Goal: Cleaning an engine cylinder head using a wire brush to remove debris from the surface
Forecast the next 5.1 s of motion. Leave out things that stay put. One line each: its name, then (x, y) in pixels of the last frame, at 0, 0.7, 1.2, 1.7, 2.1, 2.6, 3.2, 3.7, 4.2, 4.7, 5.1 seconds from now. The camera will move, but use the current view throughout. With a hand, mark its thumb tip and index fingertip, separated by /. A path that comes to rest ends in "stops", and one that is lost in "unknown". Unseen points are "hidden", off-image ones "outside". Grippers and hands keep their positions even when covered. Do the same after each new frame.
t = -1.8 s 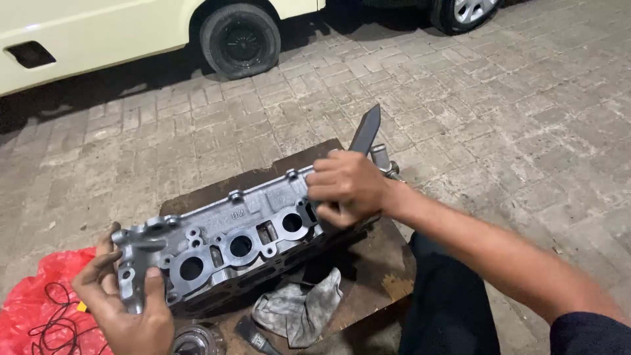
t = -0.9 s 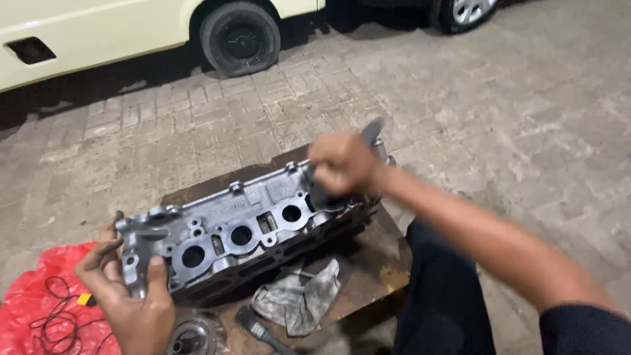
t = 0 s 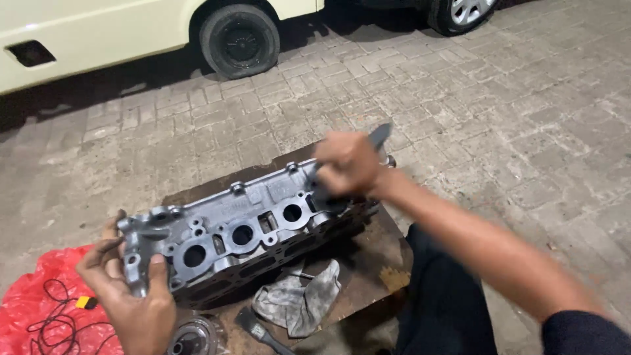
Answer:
dark-handled wire brush: (351, 164) (363, 153) (340, 171) (326, 178) (322, 175) (351, 157) (386, 156) (454, 140) (432, 174) (420, 192) (404, 239)
left hand: (156, 259)/(115, 242) (156, 259)/(114, 242) (155, 260)/(111, 246) (154, 260)/(113, 246) (153, 260)/(114, 245) (154, 264)/(114, 244) (156, 263)/(118, 240) (160, 253)/(117, 245) (162, 252)/(123, 249) stops
right hand: (323, 162)/(335, 177) (335, 144)/(342, 159) (312, 161)/(316, 181) (289, 184)/(298, 192) (280, 179)/(285, 184) (322, 143)/(331, 159) (369, 133)/(375, 147) (487, 100)/(465, 116) (460, 143)/(450, 156) (441, 145)/(423, 167) (427, 190)/(405, 217)

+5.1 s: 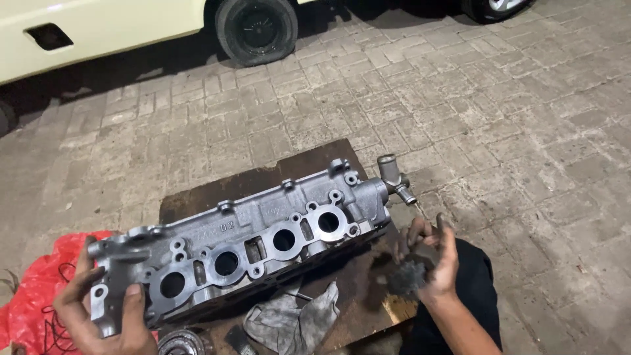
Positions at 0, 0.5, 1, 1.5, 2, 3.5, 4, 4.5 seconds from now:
dark-handled wire brush: (412, 270) (397, 255) (406, 248) (419, 232) (376, 246) (376, 250) (379, 263) (370, 236)
left hand: (134, 283)/(93, 272) (135, 284)/(95, 274) (133, 291)/(77, 284) (140, 287)/(87, 273) (137, 297)/(94, 271) (145, 278)/(95, 250) stops
right hand: (443, 218)/(415, 245) (428, 237)/(392, 247) (403, 251)/(416, 229) (418, 281)/(430, 208) (379, 277)/(379, 218) (373, 283)/(378, 222) (378, 306)/(389, 241) (367, 272)/(378, 209)

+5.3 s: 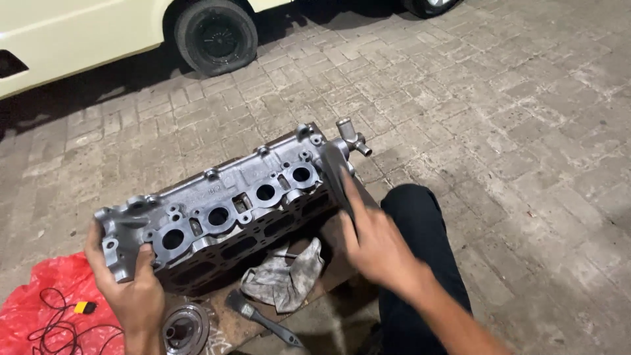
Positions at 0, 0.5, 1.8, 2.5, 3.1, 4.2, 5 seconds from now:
dark-handled wire brush: (339, 185) (324, 168) (322, 165) (343, 237) (375, 218) (336, 191) (311, 167)
right hand: (341, 217)/(344, 168) (327, 199)/(327, 149) (325, 194)/(327, 140) (353, 261)/(346, 223) (385, 238)/(381, 211) (354, 218)/(336, 185) (332, 193)/(313, 161)

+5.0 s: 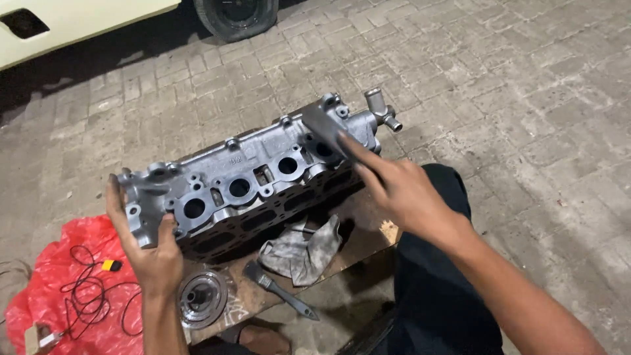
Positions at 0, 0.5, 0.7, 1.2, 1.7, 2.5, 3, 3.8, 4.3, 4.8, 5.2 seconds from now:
dark-handled wire brush: (337, 140) (380, 150) (404, 152) (358, 178) (356, 171) (369, 169) (352, 161) (358, 131) (375, 157) (358, 157) (350, 160)
left hand: (169, 212)/(109, 180) (167, 208)/(108, 183) (165, 213)/(109, 185) (168, 211)/(108, 181) (167, 211)/(111, 183) (167, 215)/(114, 180) (170, 214)/(113, 180) (159, 204)/(108, 171) (289, 190)/(238, 129) (290, 202)/(245, 129) (288, 204)/(245, 130)
right hand: (358, 168)/(339, 134) (398, 174)/(383, 140) (422, 174)/(416, 147) (387, 214)/(367, 176) (369, 198)/(353, 163) (391, 195)/(377, 161) (375, 185)/(364, 154) (374, 148)/(368, 118) (389, 187)/(384, 143) (375, 200)/(354, 150) (367, 195)/(350, 148)

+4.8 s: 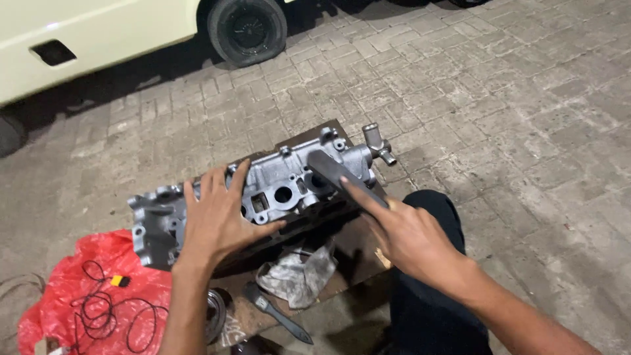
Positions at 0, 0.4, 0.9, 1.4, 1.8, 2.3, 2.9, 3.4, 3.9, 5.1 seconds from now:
dark-handled wire brush: (349, 185) (342, 188) (352, 200) (358, 204) (351, 198) (349, 197) (360, 202) (397, 219) (325, 186) (344, 190)
right hand: (366, 226)/(345, 179) (359, 222)/(342, 177) (370, 236)/(357, 192) (376, 242)/(363, 195) (363, 230)/(353, 183) (358, 228)/(349, 181) (372, 235)/(364, 188) (418, 243)/(410, 212) (347, 215)/(326, 179) (361, 224)/(350, 190)

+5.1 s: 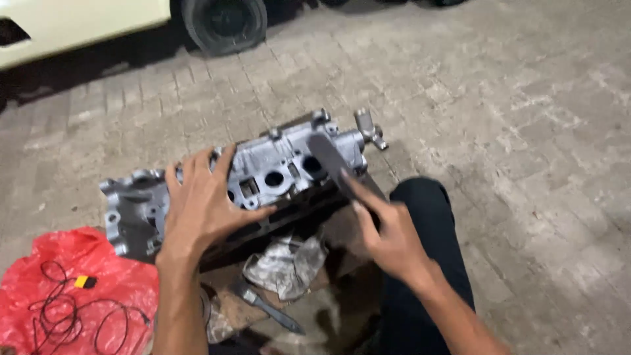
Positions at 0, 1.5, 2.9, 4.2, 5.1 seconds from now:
dark-handled wire brush: (339, 174) (337, 185) (370, 195) (357, 197) (340, 178)
right hand: (356, 209)/(345, 173) (357, 223)/(345, 185) (384, 233)/(377, 196) (371, 237)/(362, 195) (353, 214)/(350, 172)

